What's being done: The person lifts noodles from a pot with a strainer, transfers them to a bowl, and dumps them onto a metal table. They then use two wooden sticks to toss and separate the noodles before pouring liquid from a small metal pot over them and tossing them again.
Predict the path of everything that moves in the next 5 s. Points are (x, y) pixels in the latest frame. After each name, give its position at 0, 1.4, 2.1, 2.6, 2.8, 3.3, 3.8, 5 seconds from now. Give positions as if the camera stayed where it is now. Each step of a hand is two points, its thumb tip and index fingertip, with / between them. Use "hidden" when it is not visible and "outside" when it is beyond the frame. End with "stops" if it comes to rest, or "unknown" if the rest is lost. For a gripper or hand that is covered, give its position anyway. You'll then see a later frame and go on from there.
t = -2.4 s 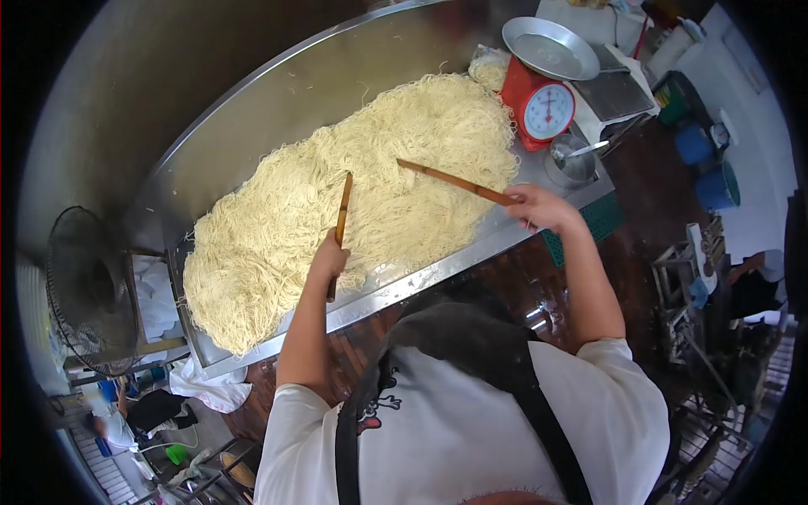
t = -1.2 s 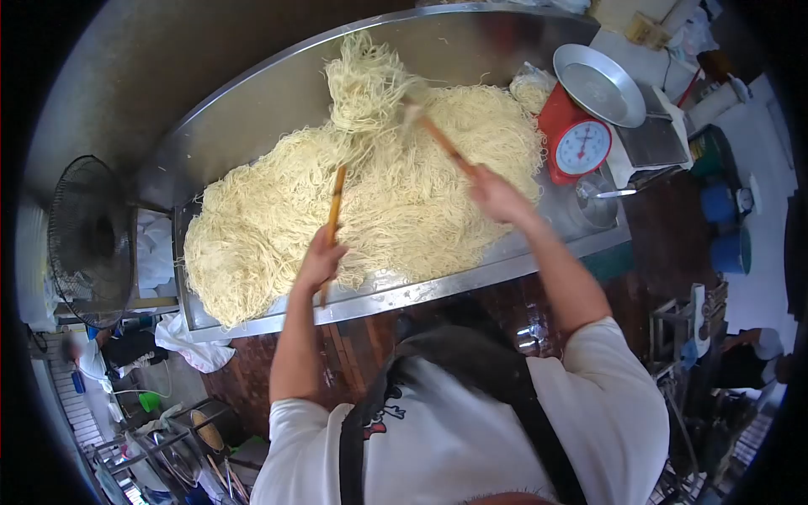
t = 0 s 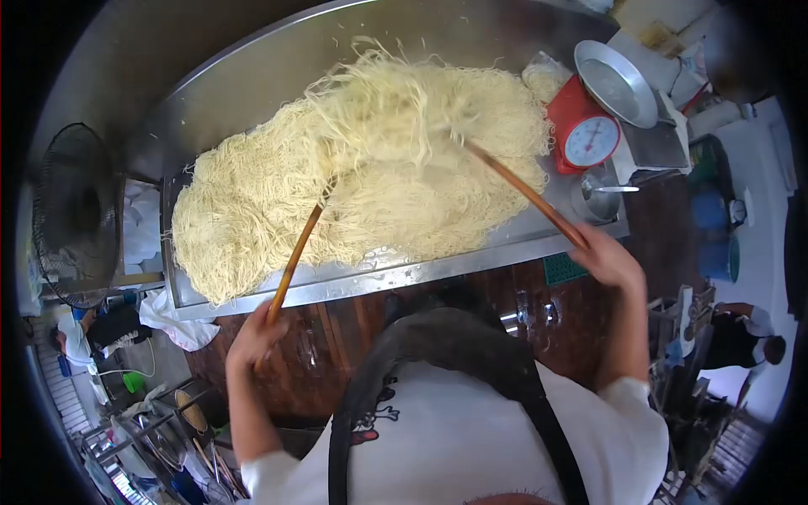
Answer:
yellowish wooden stick: (288, 273) (312, 298) (309, 305) (445, 297) (345, 334) (288, 288) (217, 293) (237, 234)
reddish-brown wooden stick: (528, 192) (406, 264) (471, 289) (563, 255) (572, 271) (470, 315) (360, 189) (287, 192)
pile of yellow noodles: (360, 170) (323, 208) (359, 204) (380, 213) (350, 160) (350, 160) (350, 160) (331, 179)
left hand: (287, 330)/(282, 304) (317, 314)/(311, 291) (319, 328)/(301, 300) (443, 314)/(448, 285) (349, 360)/(350, 326) (287, 305)/(287, 283) (225, 339)/(214, 313) (240, 244)/(239, 229)
right hand: (572, 255)/(569, 231) (425, 308)/(428, 295) (496, 343)/(495, 334) (553, 288)/(554, 289) (568, 302)/(571, 308) (511, 414)/(525, 393) (395, 228)/(399, 215) (297, 216)/(303, 204)

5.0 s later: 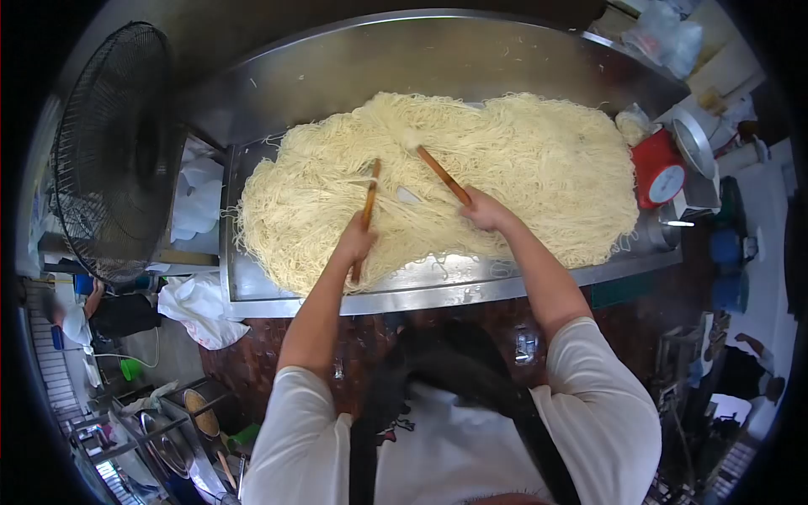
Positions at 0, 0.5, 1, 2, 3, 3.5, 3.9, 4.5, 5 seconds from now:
yellowish wooden stick: (366, 220) (330, 239) (303, 276) (298, 321) (303, 335) (323, 352) (346, 350) (297, 334) (292, 315)
reddish-brown wooden stick: (451, 183) (436, 180) (423, 250) (504, 296) (543, 309) (557, 309) (518, 307) (440, 278) (337, 310)
pile of yellow noodles: (436, 183) (416, 186) (414, 186) (445, 200) (459, 213) (460, 231) (504, 222) (411, 221) (357, 218)
left hand: (371, 231)/(367, 214) (343, 257)/(340, 229) (297, 303)/(299, 286) (289, 356)/(287, 333) (296, 379)/(295, 356) (329, 393)/(326, 368) (359, 373)/(350, 355) (298, 365)/(293, 344) (299, 318)/(297, 298)
right hand: (462, 210)/(464, 199) (444, 235)/(446, 212) (442, 296)/(449, 282) (536, 363)/(535, 339) (572, 373)/(574, 354) (581, 362)/(583, 343) (561, 355)/(565, 338) (465, 321)/(472, 306) (337, 334)/(347, 320)

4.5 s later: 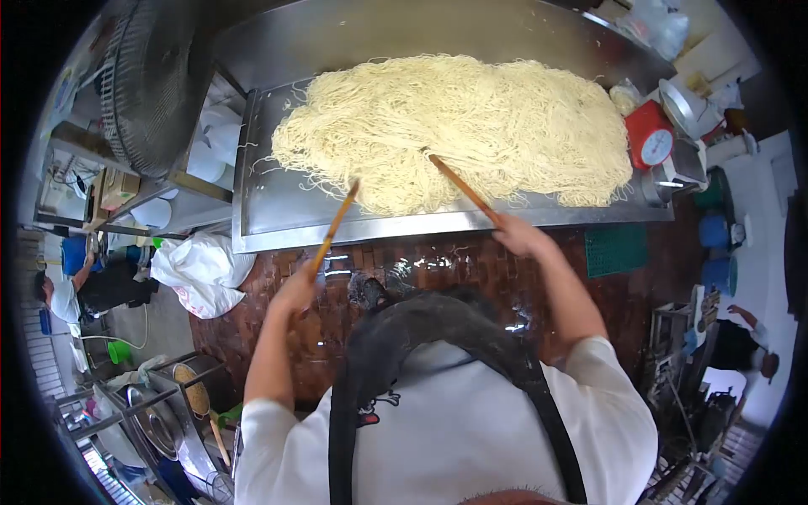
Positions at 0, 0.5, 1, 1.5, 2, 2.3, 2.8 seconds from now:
yellowish wooden stick: (323, 250) (318, 232) (237, 236) (300, 189) (291, 179) (322, 149) (278, 143)
reddish-brown wooden stick: (470, 193) (373, 217) (435, 203) (446, 181) (458, 97) (391, 101) (417, 78)
pile of yellow noodles: (452, 130) (403, 125) (352, 124) (398, 119) (425, 101) (433, 111) (443, 99)
left hand: (322, 284)/(317, 263) (327, 233)/(324, 215) (224, 275)/(228, 249) (294, 211)/(302, 188) (278, 214)/(281, 196) (336, 153)/(331, 140) (294, 149)/(288, 133)
right hand: (495, 234)/(499, 222) (372, 241)/(381, 228) (465, 252)/(470, 232) (518, 216)/(514, 196) (518, 126)/(513, 118) (402, 122)/(402, 124) (427, 107)/(435, 102)

